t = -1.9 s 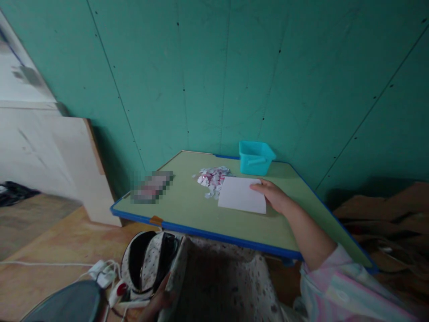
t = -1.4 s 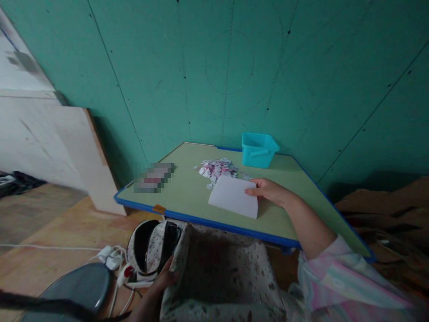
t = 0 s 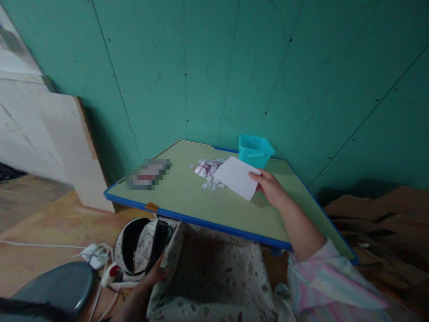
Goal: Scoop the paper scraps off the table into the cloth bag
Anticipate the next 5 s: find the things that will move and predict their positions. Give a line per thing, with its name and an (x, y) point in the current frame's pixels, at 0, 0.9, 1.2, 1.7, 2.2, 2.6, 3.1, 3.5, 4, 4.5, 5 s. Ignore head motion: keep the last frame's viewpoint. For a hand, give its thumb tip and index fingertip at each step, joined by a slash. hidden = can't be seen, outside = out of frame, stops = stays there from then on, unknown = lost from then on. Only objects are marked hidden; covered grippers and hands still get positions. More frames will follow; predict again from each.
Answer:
white plastic scraper card: (237, 177) (249, 185) (252, 182) (242, 188) (231, 199) (230, 202) (228, 202) (227, 205) (227, 207) (227, 198) (224, 206)
floral cloth basket bag: (212, 273) (212, 282) (212, 283) (213, 283) (213, 282) (214, 282) stops
left hand: (174, 263)/(178, 250) (175, 273)/(178, 254) (171, 272)/(177, 253) unknown
right hand: (249, 176)/(248, 175) (260, 176)/(263, 176) (261, 175)/(262, 174) (252, 181)/(252, 180) (245, 193)/(242, 192) (244, 196)/(240, 195) (243, 197)/(239, 197) (242, 199)/(240, 201) (242, 201)/(238, 202) (240, 193)/(239, 194) (239, 199)/(238, 201)

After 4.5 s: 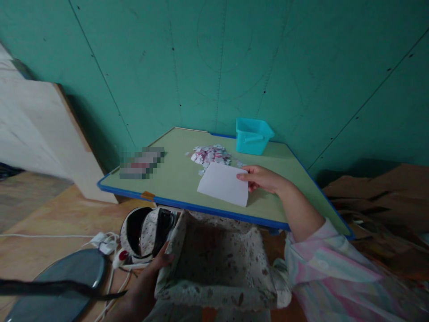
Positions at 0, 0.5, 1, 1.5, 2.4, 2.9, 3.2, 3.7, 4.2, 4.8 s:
white plastic scraper card: (224, 183) (221, 191) (221, 193) (260, 144) (244, 167) (236, 175) (230, 177) (238, 172) (229, 173) (225, 185)
floral cloth basket bag: (214, 260) (216, 260) (216, 260) (215, 262) (215, 262) (215, 263) (215, 263) (215, 264) (210, 259) (205, 253)
right hand: (237, 177)/(236, 179) (236, 183)/(235, 186) (236, 185)/(233, 186) (276, 141)/(273, 139) (255, 159)/(255, 157) (247, 169)/(244, 164) (244, 172)/(242, 166) (249, 165)/(248, 161) (242, 170)/(241, 165) (238, 179)/(236, 174)

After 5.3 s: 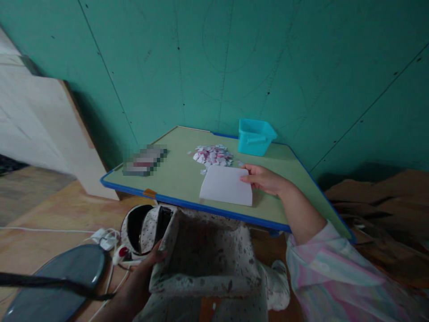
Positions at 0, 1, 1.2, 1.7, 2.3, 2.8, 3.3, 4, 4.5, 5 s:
white plastic scraper card: (227, 185) (229, 187) (229, 188) (230, 180) (260, 161) (251, 162) (244, 169) (234, 177) (226, 190) (237, 162)
floral cloth basket bag: (206, 253) (206, 253) (206, 253) (206, 253) (206, 256) (207, 257) (207, 257) (212, 260) (222, 262) (224, 263)
left hand: (173, 251)/(178, 233) (173, 251)/(178, 234) (172, 250)/(178, 232) (171, 251)/(177, 235) (172, 253)/(179, 237) (172, 253)/(179, 236) (172, 253)/(179, 236) (177, 255)/(182, 237) (183, 255)/(189, 238) unknown
right hand: (241, 179)/(238, 174) (242, 181)/(238, 176) (242, 182)/(239, 176) (246, 174)/(243, 167) (275, 155)/(274, 152) (264, 158)/(263, 155) (257, 162)/(255, 158) (248, 175)/(247, 168) (243, 186)/(239, 179) (254, 160)/(252, 155)

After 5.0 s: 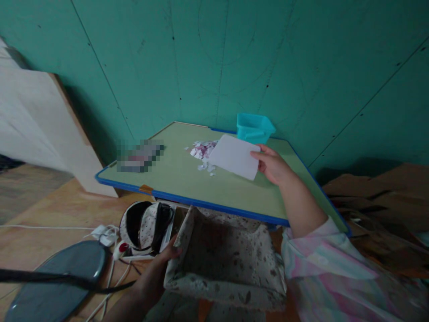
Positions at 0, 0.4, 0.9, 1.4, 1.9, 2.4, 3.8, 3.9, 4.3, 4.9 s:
white plastic scraper card: (235, 157) (257, 150) (255, 153) (252, 158) (248, 163) (239, 162) (226, 175) (230, 163) (240, 151) (243, 151)
floral cloth basket bag: (222, 257) (224, 258) (220, 258) (217, 259) (217, 259) (215, 258) (212, 254) stops
right hand: (252, 154)/(251, 149) (269, 147)/(268, 143) (266, 148)/(265, 145) (265, 150)/(265, 150) (261, 154)/(260, 152) (253, 157)/(253, 153) (242, 170)/(240, 164) (246, 159)/(246, 155) (256, 152)/(256, 146) (256, 152)/(254, 146)

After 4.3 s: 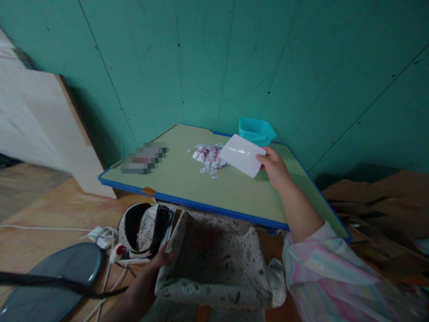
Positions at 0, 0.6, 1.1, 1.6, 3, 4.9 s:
white plastic scraper card: (241, 155) (244, 155) (244, 159) (245, 162) (245, 164) (248, 166)

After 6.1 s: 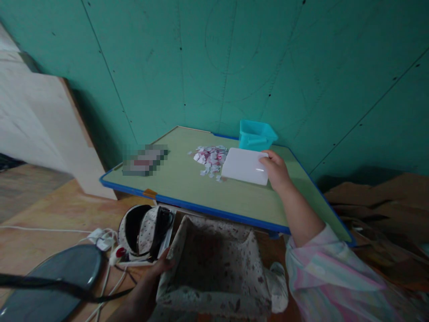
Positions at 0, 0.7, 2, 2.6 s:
white plastic scraper card: (245, 166) (247, 170) (257, 168) (237, 174)
right hand: (261, 160)/(258, 156) (262, 160)/(259, 158) (275, 158)/(273, 162) (251, 169)/(249, 166)

